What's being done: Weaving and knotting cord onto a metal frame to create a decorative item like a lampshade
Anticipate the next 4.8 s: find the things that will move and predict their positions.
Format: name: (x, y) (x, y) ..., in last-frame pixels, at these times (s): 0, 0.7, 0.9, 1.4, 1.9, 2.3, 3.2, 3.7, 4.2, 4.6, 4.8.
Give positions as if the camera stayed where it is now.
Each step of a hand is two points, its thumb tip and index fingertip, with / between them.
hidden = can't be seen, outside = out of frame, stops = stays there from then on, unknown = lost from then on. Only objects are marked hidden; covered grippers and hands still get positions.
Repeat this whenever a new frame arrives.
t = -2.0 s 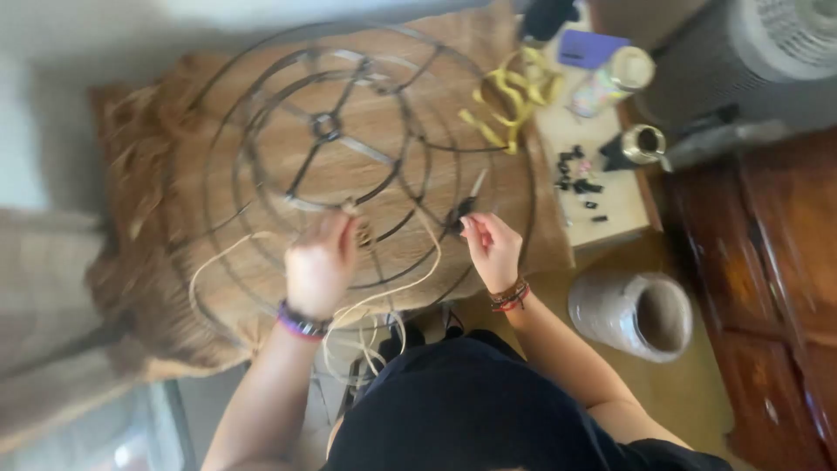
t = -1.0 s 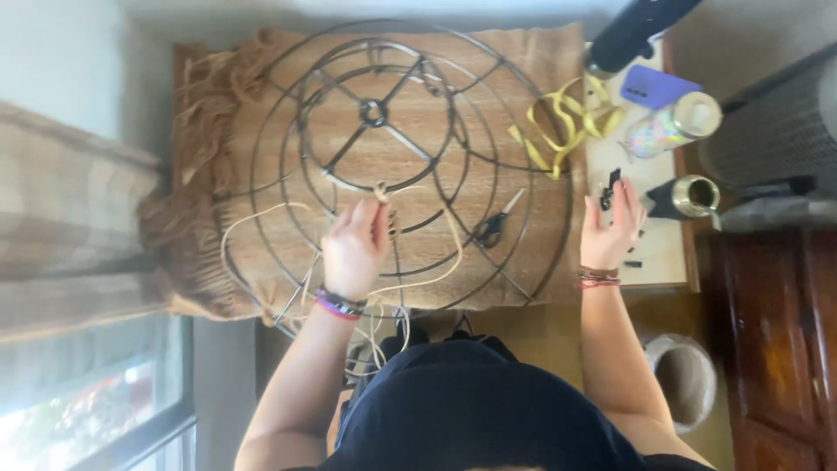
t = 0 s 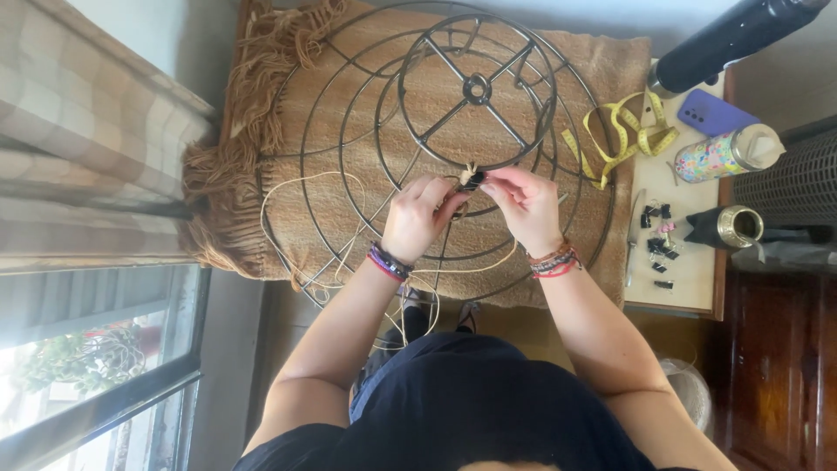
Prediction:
beige weaving cord: (425, 262) (456, 255) (450, 240) (466, 248) (463, 273) (456, 271) (481, 256) (463, 256) (471, 252) (479, 249) (482, 250)
left hand: (464, 196)/(450, 199) (431, 198)/(439, 185) (442, 195)/(444, 164) (425, 226)/(436, 223) (314, 276)/(318, 301) (395, 264)/(373, 229) (433, 226)/(435, 229) (413, 340)/(414, 343) (430, 223)/(435, 237) (383, 238)/(378, 248) (326, 260)/(323, 262)
right hand: (487, 185)/(486, 170) (501, 240)/(507, 227) (540, 193)/(526, 181) (534, 204)/(523, 203) (527, 239)/(511, 247) (513, 240)/(493, 250) (595, 176)/(598, 178) (515, 244)/(516, 243) (513, 234)/(539, 201) (574, 240)/(573, 243) (630, 213)/(626, 220)

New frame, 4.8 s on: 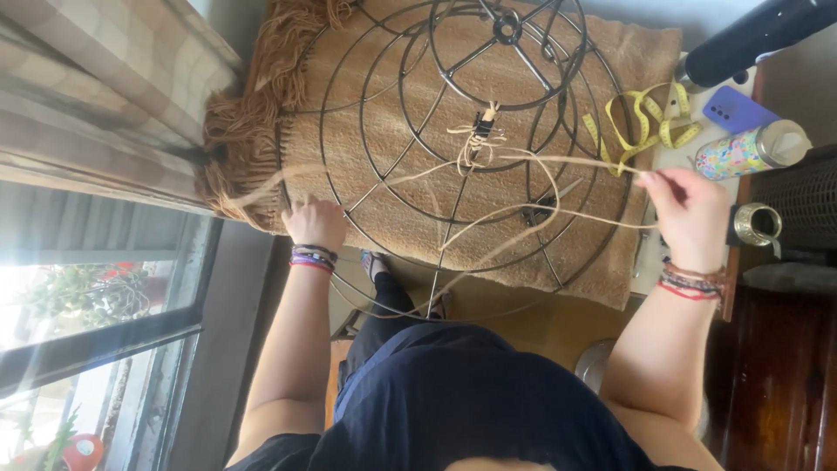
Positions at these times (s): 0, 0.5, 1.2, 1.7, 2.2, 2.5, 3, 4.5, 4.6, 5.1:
beige weaving cord: (490, 209) (489, 201) (495, 187) (490, 177) (489, 176) (481, 165) (477, 166) (467, 227) (468, 232) (474, 210)
left hand: (335, 211)/(332, 215) (348, 188)/(340, 198) (430, 202)/(427, 191) (443, 197)/(431, 183) (446, 191)/(443, 183) (353, 195)/(346, 202) (372, 196)/(366, 188) (381, 199)/(384, 208) (329, 203)/(332, 224) (410, 154)/(405, 148)
right hand: (643, 174)/(639, 183) (593, 174)/(595, 179) (533, 174)/(536, 177) (530, 175)/(531, 176) (514, 177)/(512, 175) (566, 163)/(566, 147) (532, 163)/(530, 161) (512, 189)/(496, 191) (519, 188)/(502, 189) (517, 169)/(514, 166)

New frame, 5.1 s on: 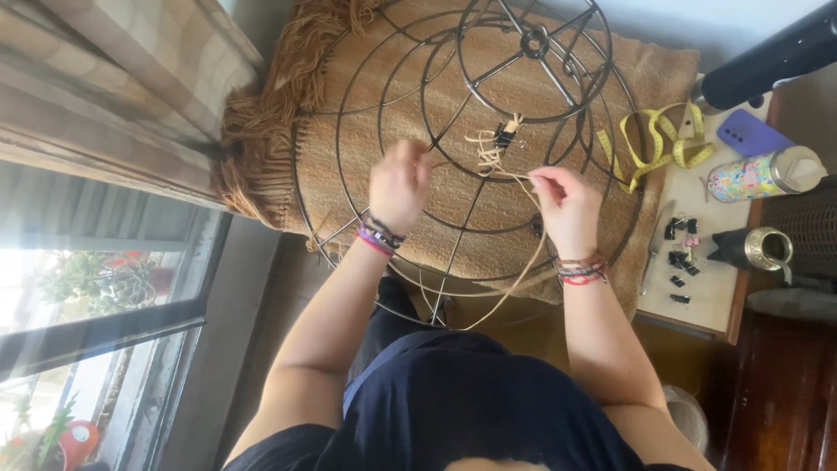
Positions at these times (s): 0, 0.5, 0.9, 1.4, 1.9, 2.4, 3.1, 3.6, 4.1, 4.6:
beige weaving cord: (490, 216) (493, 213) (500, 211) (493, 213) (514, 221) (514, 230) (510, 236) (496, 228) (507, 223) (493, 228)
left hand: (429, 156)/(425, 150) (480, 171)/(484, 191) (466, 159)/(465, 158) (477, 165)/(476, 166) (505, 284)/(508, 268) (461, 247)/(473, 256) (438, 209)/(468, 214) (445, 266)/(455, 275) (464, 228)/(470, 251) (454, 290)/(456, 307)
right hand: (535, 177)/(533, 174) (515, 176)/(517, 173) (535, 189)/(538, 189) (515, 170)/(516, 168) (452, 234)/(450, 230) (494, 269)/(465, 237) (478, 285)/(477, 297) (481, 229)/(454, 234) (488, 211)/(463, 211) (498, 216)/(463, 215)

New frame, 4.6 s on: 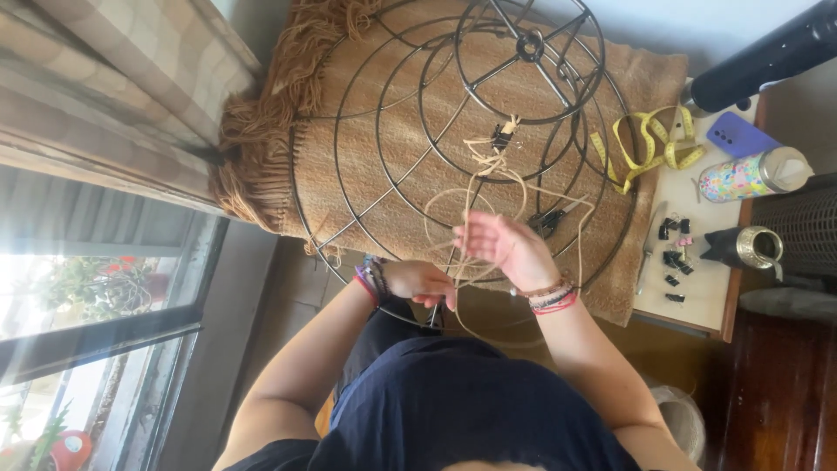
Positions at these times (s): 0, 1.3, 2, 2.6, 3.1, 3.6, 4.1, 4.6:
beige weaving cord: (490, 229) (480, 228) (474, 220) (481, 230) (486, 234) (484, 230) (495, 213) (491, 226)
left hand: (453, 291)/(454, 308) (469, 172)/(478, 172) (454, 204)/(464, 210) (338, 208)/(341, 223) (444, 186)/(453, 197) (466, 162)/(471, 167) (503, 266)/(504, 268) (430, 203)/(448, 211)
right hand: (495, 217)/(460, 217) (521, 166)/(524, 165) (532, 177)/(526, 161) (555, 190)/(549, 186) (515, 163)/(509, 158) (512, 157)/(504, 156) (478, 229)/(480, 205) (474, 287)/(465, 282)

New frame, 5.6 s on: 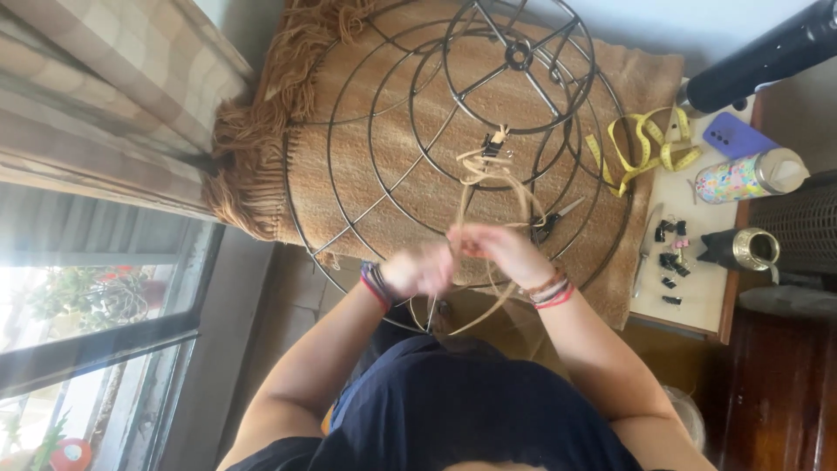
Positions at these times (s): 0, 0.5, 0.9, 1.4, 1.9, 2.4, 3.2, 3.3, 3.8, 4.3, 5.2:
beige weaving cord: (494, 229) (495, 230) (489, 228) (497, 228) (503, 226) (483, 240) (476, 235) (475, 233) (469, 226) (487, 225) (482, 238)
left hand: (445, 254)/(458, 268) (471, 303)/(484, 310) (464, 291)/(476, 302) (447, 250)/(482, 228) (434, 220)/(455, 227) (456, 257)/(455, 278) (336, 220)/(319, 228) (348, 215)/(337, 215) (457, 168)/(455, 163) (479, 241)/(483, 251) (436, 181)/(447, 181)
right hand: (467, 235)/(448, 233) (482, 224)/(451, 224) (480, 231)/(454, 231) (467, 287)/(463, 301) (471, 284)/(466, 286) (470, 235)/(446, 231) (541, 203)/(548, 189) (534, 200)/(542, 183) (532, 157)/(519, 152) (471, 222)/(475, 218) (500, 177)/(501, 177)

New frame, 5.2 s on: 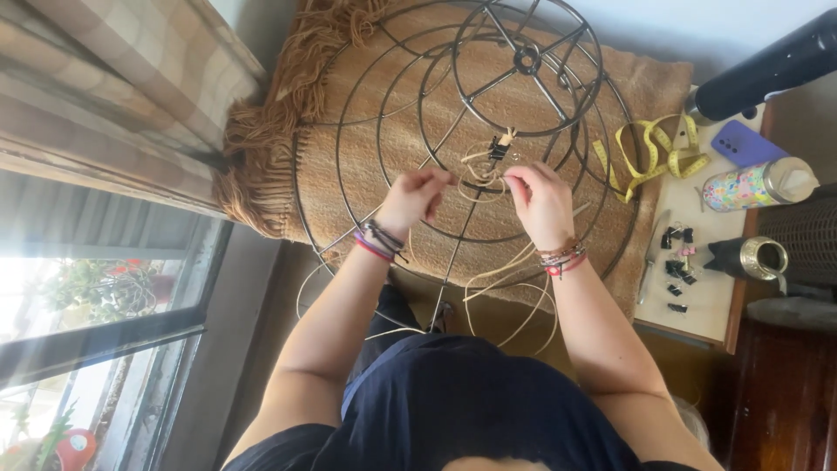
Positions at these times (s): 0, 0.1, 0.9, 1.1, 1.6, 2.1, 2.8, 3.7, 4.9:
beige weaving cord: (487, 235) (485, 235) (493, 231) (496, 228) (505, 229) (498, 230) (503, 240) (495, 238) (490, 251)
left hand: (442, 178)/(453, 179) (464, 188)/(469, 175) (434, 227)/(434, 215) (486, 284)/(478, 271) (474, 299)/(477, 316) (463, 244)/(484, 239) (452, 247)/(487, 236) (454, 264)/(472, 264) (434, 202)/(447, 197)
right hand: (506, 176)/(506, 176) (505, 175)/(505, 175) (468, 236)/(465, 208) (464, 219)/(452, 209) (488, 233)/(458, 221) (470, 288)/(468, 297) (480, 301)/(476, 318) (471, 259)/(454, 247) (499, 230)/(511, 226)

